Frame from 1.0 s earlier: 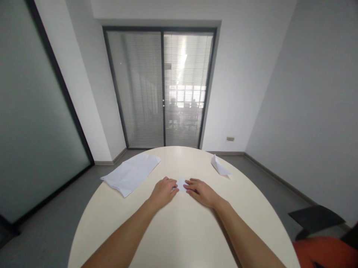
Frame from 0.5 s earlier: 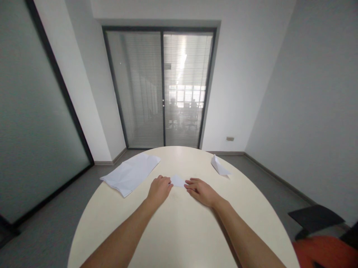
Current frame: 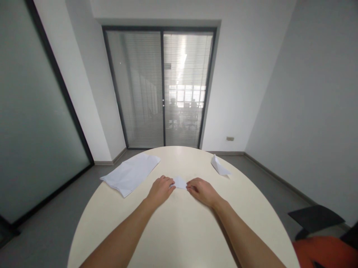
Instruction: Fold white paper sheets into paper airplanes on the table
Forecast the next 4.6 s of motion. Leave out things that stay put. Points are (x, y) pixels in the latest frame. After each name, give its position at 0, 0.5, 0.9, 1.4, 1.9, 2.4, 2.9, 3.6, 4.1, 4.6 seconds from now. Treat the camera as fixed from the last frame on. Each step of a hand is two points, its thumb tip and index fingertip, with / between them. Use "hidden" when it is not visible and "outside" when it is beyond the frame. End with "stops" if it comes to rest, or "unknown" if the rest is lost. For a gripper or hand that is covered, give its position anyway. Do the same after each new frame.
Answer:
folded white paper boat: (180, 183) (180, 182) (181, 181) (182, 182) (181, 185) (183, 186) (183, 187) (183, 187) (183, 188) (183, 191)
left hand: (175, 186)/(175, 184) (176, 184)/(176, 183) (176, 185)/(176, 184) (175, 183)/(176, 184) (175, 182)/(177, 177) (177, 185)/(178, 181) (177, 185)/(178, 182) (177, 186)/(179, 187) (178, 188)/(180, 188) (181, 192)/(183, 193)
right hand: (189, 188)/(186, 188) (189, 186)/(185, 186) (190, 184)/(187, 181) (190, 184)/(187, 180) (192, 183)/(186, 176) (194, 183)/(186, 176) (191, 184)/(184, 179) (189, 191)/(182, 189) (188, 192)/(180, 187) (186, 193)/(178, 185)

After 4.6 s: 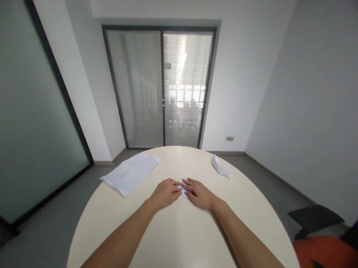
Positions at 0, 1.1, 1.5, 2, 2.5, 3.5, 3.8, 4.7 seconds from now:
left hand: (181, 192)/(183, 193) (182, 193)/(183, 196) (182, 193)/(183, 196) (182, 193)/(183, 196) (182, 193)/(183, 196) (181, 193)/(183, 195) (180, 192)/(181, 191) (179, 190)/(179, 178)
right hand: (186, 193)/(178, 185) (186, 191)/(179, 188) (186, 190)/(181, 192) (188, 197)/(185, 195) (187, 197)/(181, 184) (186, 193)/(182, 182) (186, 193)/(182, 178) (185, 193)/(182, 175)

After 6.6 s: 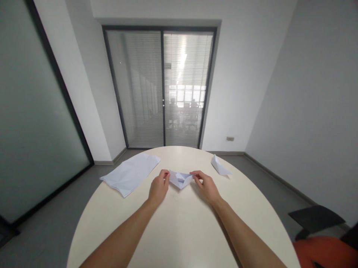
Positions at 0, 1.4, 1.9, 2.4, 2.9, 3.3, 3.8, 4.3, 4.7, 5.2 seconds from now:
folded white paper boat: (181, 180) (183, 179) (181, 181) (182, 181) (183, 182) (184, 191) (185, 194) (190, 191) (192, 184) (191, 180)
left hand: (169, 175)/(170, 175) (174, 178)/(173, 175) (177, 181)/(175, 179) (178, 181)/(177, 182) (176, 184)/(178, 182) (175, 191)/(183, 191) (179, 197)/(186, 196) (188, 210)/(193, 201) (190, 211)/(196, 196) (189, 211)/(196, 195)
right hand: (194, 177)/(190, 174) (187, 184)/(186, 177) (187, 182)/(186, 183) (188, 182)/(187, 182) (192, 181)/(190, 178) (198, 185)/(190, 183) (187, 189)/(186, 179) (193, 183)/(190, 178) (195, 180)/(200, 178) (192, 182)/(195, 177)

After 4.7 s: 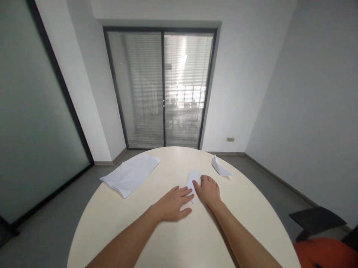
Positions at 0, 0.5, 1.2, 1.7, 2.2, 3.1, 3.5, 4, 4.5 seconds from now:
folded white paper boat: (193, 185) (192, 181) (190, 179) (191, 178) (203, 168) (212, 166) stops
left hand: (190, 212)/(196, 198) (190, 212)/(196, 196) (189, 204)/(190, 190) (189, 204)/(190, 189) unknown
right hand: (196, 181)/(201, 179) (193, 183)/(196, 178) (194, 188)/(199, 190) (198, 191)/(200, 193) (213, 175)/(211, 174) (218, 175)/(219, 171) (217, 173)/(220, 166) (196, 187)/(192, 182) (196, 186)/(192, 183)

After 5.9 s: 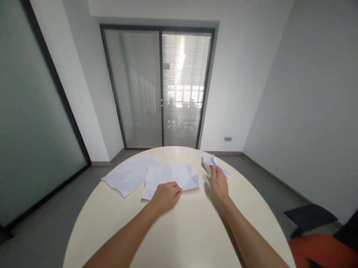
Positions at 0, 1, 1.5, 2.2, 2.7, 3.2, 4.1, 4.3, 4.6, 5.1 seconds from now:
white paper sheet: (172, 182) (179, 195) (180, 197) (180, 197) (180, 197) (181, 197) (179, 190) (177, 189) (174, 189) (172, 187)
left hand: (180, 192)/(181, 194) (178, 195)/(177, 182) (178, 193)/(177, 181) (163, 181)/(154, 174) (177, 191)/(175, 178) (178, 192)/(178, 181) (173, 186)/(168, 176) (170, 186)/(164, 176) (171, 188)/(170, 175) (170, 183)/(167, 177)
right hand: (213, 167)/(209, 167) (183, 190)/(187, 183) (184, 188)/(187, 178) unknown

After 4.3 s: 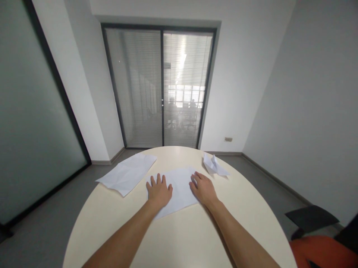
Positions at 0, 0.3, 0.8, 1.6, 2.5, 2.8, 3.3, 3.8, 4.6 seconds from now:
white paper sheet: (177, 188) (175, 189) (172, 187) (182, 189) (182, 190) (181, 190) (183, 185) (182, 168) (183, 193)
left hand: (170, 185)/(164, 176) (171, 188)/(170, 175) (170, 183)/(167, 176) (177, 194)/(178, 182) (176, 191)/(175, 176) (173, 184)/(175, 178) (168, 180)/(173, 178) (165, 179)/(173, 172) (177, 191)/(176, 195)
right hand: (191, 182)/(191, 176) (182, 189)/(186, 178) (180, 193)/(181, 180) (180, 195)/(180, 181) (183, 193)/(184, 180) (186, 189)/(184, 184) (195, 181)/(191, 179) (201, 177)/(191, 172) (187, 187)/(185, 186)

